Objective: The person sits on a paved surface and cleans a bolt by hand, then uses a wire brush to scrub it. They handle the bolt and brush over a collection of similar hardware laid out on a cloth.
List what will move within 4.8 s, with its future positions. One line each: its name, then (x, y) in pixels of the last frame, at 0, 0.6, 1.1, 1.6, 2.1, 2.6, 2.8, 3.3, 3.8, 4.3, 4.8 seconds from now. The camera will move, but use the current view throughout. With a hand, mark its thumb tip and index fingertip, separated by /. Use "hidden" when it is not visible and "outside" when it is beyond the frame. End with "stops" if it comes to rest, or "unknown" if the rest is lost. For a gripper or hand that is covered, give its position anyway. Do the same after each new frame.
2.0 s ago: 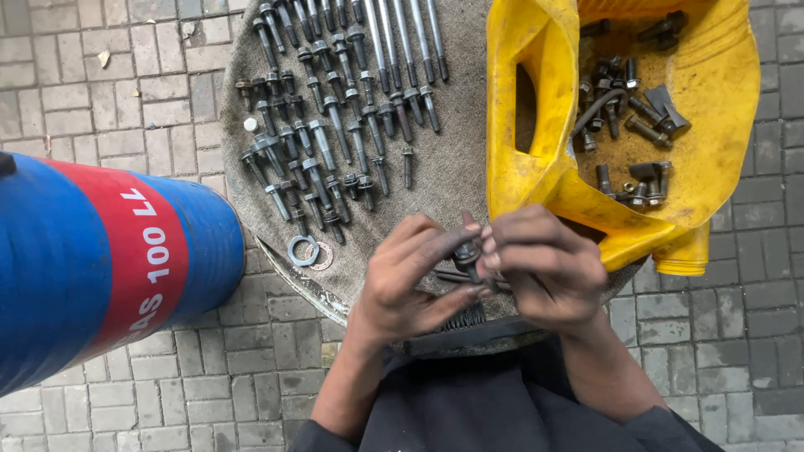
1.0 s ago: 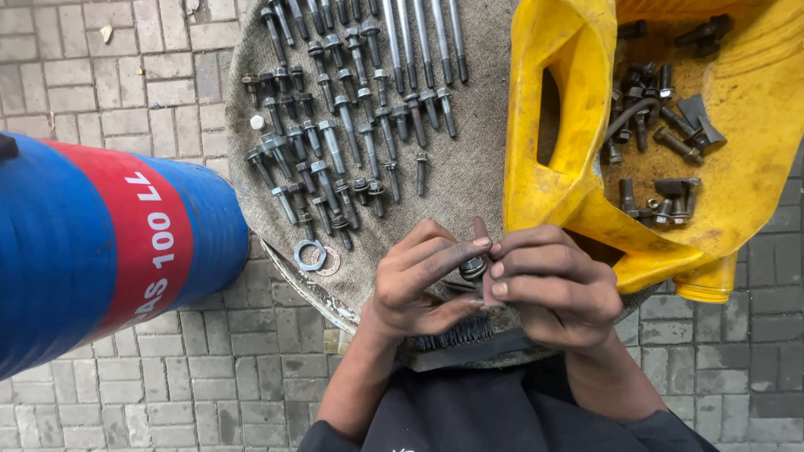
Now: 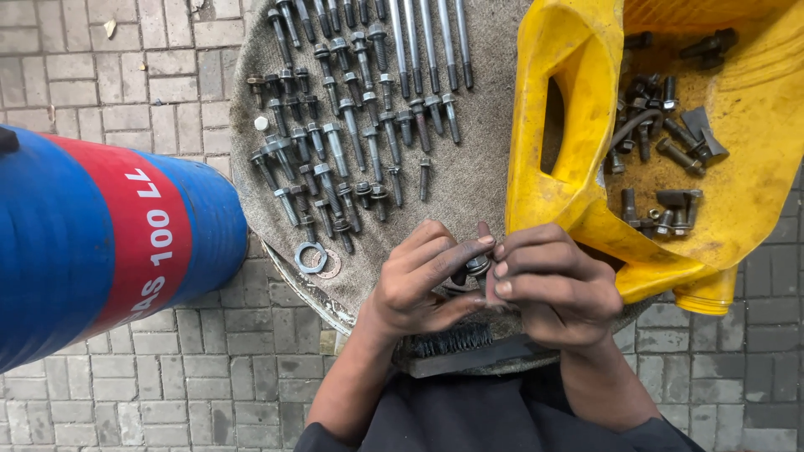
short steel bolt with washer: (477, 267) (475, 271) (473, 263) (527, 334) outside hidden hidden outside hidden outside (570, 338)
folded strip of sandpaper: (490, 266) (490, 257) (487, 262) (545, 316) outside hidden hidden hidden hidden hidden (638, 345)
left hand: (495, 296)/(489, 242) (496, 299)/(487, 241) (495, 294)/(484, 236) (564, 384)/(550, 288) outside unknown
right hand: (499, 269)/(492, 296) (493, 254)/(488, 275) (493, 259)/(481, 287) (550, 317)/(551, 360) outside unknown

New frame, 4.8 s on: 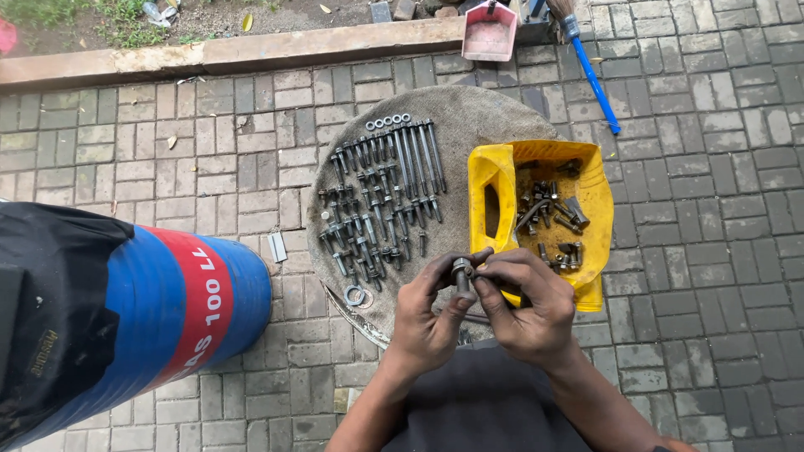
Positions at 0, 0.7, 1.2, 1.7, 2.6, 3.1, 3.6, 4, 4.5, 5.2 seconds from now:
short steel bolt with washer: (461, 275) (453, 268) (472, 267) (434, 259) (446, 264) (438, 259) (436, 252) (443, 253) (435, 249) (441, 253)
folded strip of sandpaper: (479, 276) (473, 280) (496, 265) (491, 268) (461, 261) (460, 267) (474, 262) (469, 261) (459, 251) (457, 253)
left hand: (469, 297)/(467, 256) (459, 288)/(458, 254) (474, 275)/(476, 251) (432, 266)/(449, 250) (452, 270)/(453, 252) (442, 265)/(447, 245) (441, 257)/(443, 236) (449, 260)/(453, 236) (433, 248)/(449, 244) (453, 264)/(445, 232)
right hand: (480, 279)/(483, 270) (475, 285)/(474, 279) (499, 266)/(496, 260) (496, 269)/(491, 267) (467, 262)/(462, 261) (467, 267)/(463, 265) (482, 260)/(475, 257) (472, 260)/(469, 258) (467, 249)/(463, 251) (455, 257)/(450, 251)

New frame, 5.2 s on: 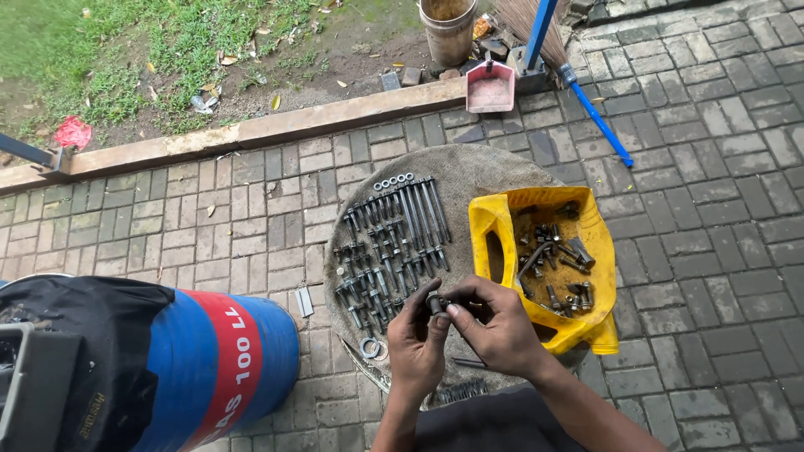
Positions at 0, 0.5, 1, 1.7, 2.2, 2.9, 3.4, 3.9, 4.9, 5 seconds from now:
short steel bolt with washer: (436, 304) (443, 320) (448, 326) (460, 323) (458, 315) (463, 312) (464, 317) (459, 315) (465, 316) (467, 317)
folded strip of sandpaper: (451, 303) (458, 314) (459, 313) (461, 312) (463, 306) (468, 298) (487, 310) (488, 321) (473, 305) (469, 301)
left hand: (445, 314)/(440, 283) (434, 317)/(447, 301) (441, 323)/(454, 314) (453, 320)/(464, 318) (449, 311)/(461, 302) (456, 310)/(464, 309) (455, 309)/(473, 303) (446, 307)/(463, 294) (460, 323)/(462, 314) (462, 324)/(465, 313)
right hand: (448, 307)/(444, 301) (454, 319)/(449, 313) (452, 320)/(448, 312) (464, 313)/(461, 303) (466, 313)/(464, 304) (470, 301)/(466, 293) (484, 290)/(484, 285) (487, 300)/(486, 289) (473, 309)/(473, 306) (472, 305)/(471, 301)

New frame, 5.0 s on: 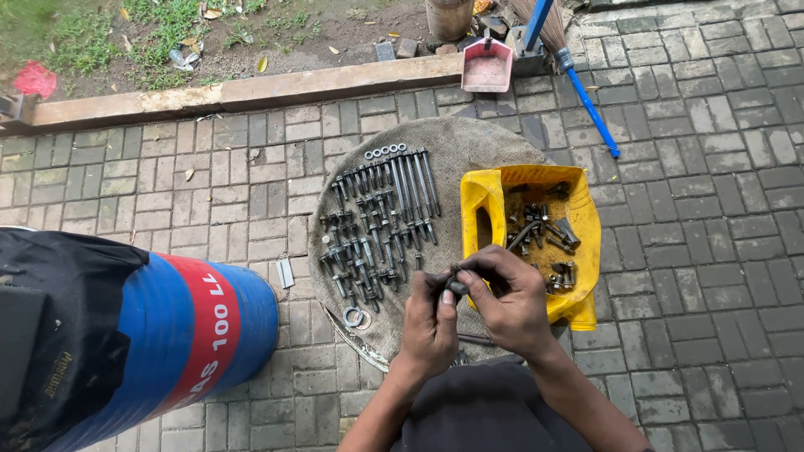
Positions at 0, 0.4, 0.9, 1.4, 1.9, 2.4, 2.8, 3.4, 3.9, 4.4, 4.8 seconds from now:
short steel bolt with washer: (456, 286) (447, 285) (440, 303) (446, 318) (453, 317) (452, 316) (452, 311) (451, 311) stops
folded strip of sandpaper: (460, 270) (456, 277) (447, 296) (453, 313) (455, 306) stops
left hand: (451, 293)/(453, 283) (435, 288)/(448, 279) (445, 311)/(439, 293) (449, 329)/(426, 302) (458, 324)/(454, 309) (458, 323)/(451, 308) (458, 317)/(455, 307) (456, 316)/(454, 310) (454, 315)/(449, 305) (452, 316)/(448, 301) (453, 312)/(449, 297)
right hand: (462, 273)/(461, 270) (458, 275)/(454, 274) (448, 301)/(450, 293) (454, 315)/(454, 310) (457, 307)/(457, 301) stops

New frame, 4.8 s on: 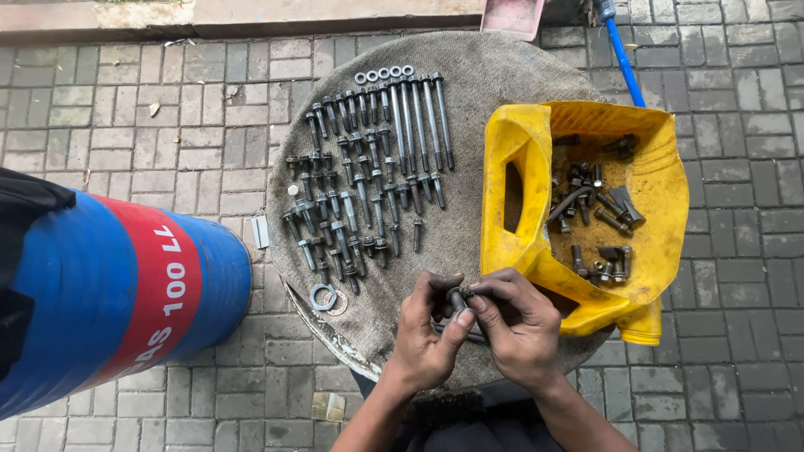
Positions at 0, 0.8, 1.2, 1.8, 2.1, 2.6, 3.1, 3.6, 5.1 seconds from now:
short steel bolt with washer: (457, 303) (443, 298) (457, 310) (467, 309) (460, 295) (465, 279) (455, 248) (460, 239) (488, 255)
folded strip of sandpaper: (470, 295) (480, 323) (505, 327) (510, 353) (502, 352) (503, 277) (477, 259) (483, 238) (506, 239)
left hand: (468, 313)/(462, 286) (440, 304)/(456, 287) (455, 312)/(472, 293) (460, 304)/(468, 290) (450, 298)/(460, 255) (473, 290)/(477, 253) (455, 263)/(468, 217) (451, 252)/(470, 207) (500, 265)/(500, 238)
right hand: (473, 300)/(472, 288) (474, 304)/(475, 293) (476, 315)/(477, 303) (513, 315)/(513, 305) (500, 312)/(501, 294) (487, 271)/(478, 266) (476, 256)/(467, 254) (487, 236)/(480, 237) (514, 231)/(511, 232)

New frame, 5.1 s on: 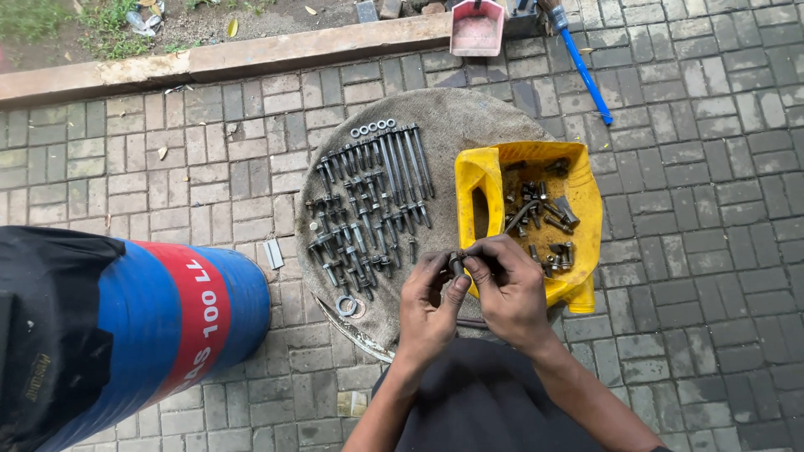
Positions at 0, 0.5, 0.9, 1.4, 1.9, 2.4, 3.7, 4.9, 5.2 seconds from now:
short steel bolt with washer: (457, 267) (448, 264) (439, 258) (442, 259) (436, 258) (441, 265) (463, 285) (456, 272) (449, 267)
folded strip of sandpaper: (466, 257) (459, 255) (451, 252) (461, 235) (451, 265) (457, 271) (483, 304) (471, 279) (465, 275)
left hand: (464, 273)/(464, 256) (444, 268)/(457, 241) (430, 269)/(445, 238) (443, 267)/(449, 252) (441, 273)/(436, 246) (440, 275)/(448, 253) (473, 300)/(452, 281) (463, 287)/(449, 261) (456, 279)/(443, 259)
right hand: (470, 252)/(468, 253) (465, 252)/(460, 251) (453, 252)/(452, 249) (467, 237)/(470, 233) (450, 270)/(451, 263) (462, 277)/(461, 269) (484, 274)/(481, 272) (473, 277)/(472, 275) (469, 276)/(464, 270)

